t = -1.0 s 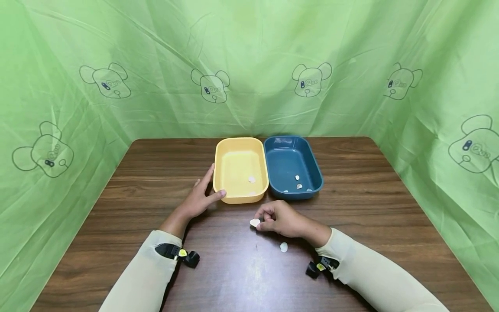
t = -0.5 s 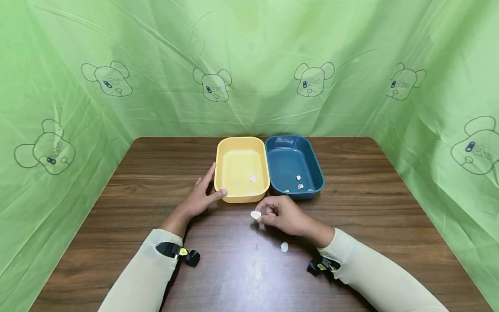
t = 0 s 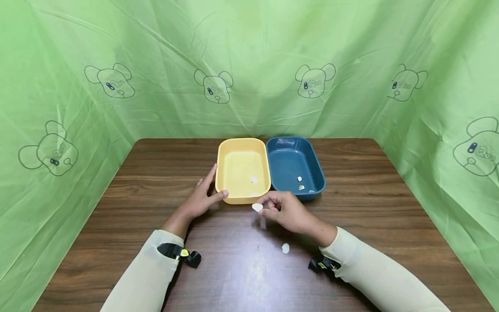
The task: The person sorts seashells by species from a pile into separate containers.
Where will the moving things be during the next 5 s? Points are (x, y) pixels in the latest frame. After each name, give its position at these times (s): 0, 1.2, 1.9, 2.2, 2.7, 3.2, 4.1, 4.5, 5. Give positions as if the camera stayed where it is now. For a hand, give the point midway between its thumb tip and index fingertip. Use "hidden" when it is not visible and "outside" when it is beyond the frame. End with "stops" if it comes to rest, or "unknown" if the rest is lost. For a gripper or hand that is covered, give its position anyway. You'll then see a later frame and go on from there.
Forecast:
larger white seashell: (257, 207) (255, 178) (261, 182) stops
right hand: (257, 211) (253, 181) (258, 171) (261, 172) (266, 178) (276, 191) (284, 208) (284, 217) (284, 229)

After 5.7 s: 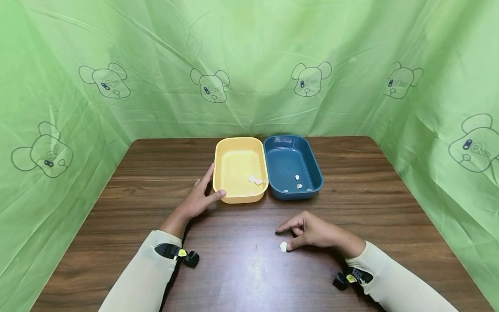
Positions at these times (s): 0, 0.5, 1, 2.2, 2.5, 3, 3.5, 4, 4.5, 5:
small round white seashell: (284, 247) (284, 247) (283, 247) (283, 242) (284, 243) (284, 241) (283, 237) (283, 224) (277, 212) (274, 197)
right hand: (281, 244) (282, 248) (283, 250) (284, 247) (284, 248) (285, 246) (284, 242) (283, 228) (278, 215) (274, 200)

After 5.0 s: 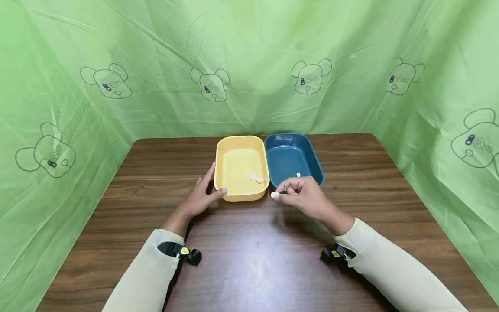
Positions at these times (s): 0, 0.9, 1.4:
small round white seashell: (274, 195) (256, 166) (249, 165)
right hand: (275, 198) (254, 166) (247, 166)

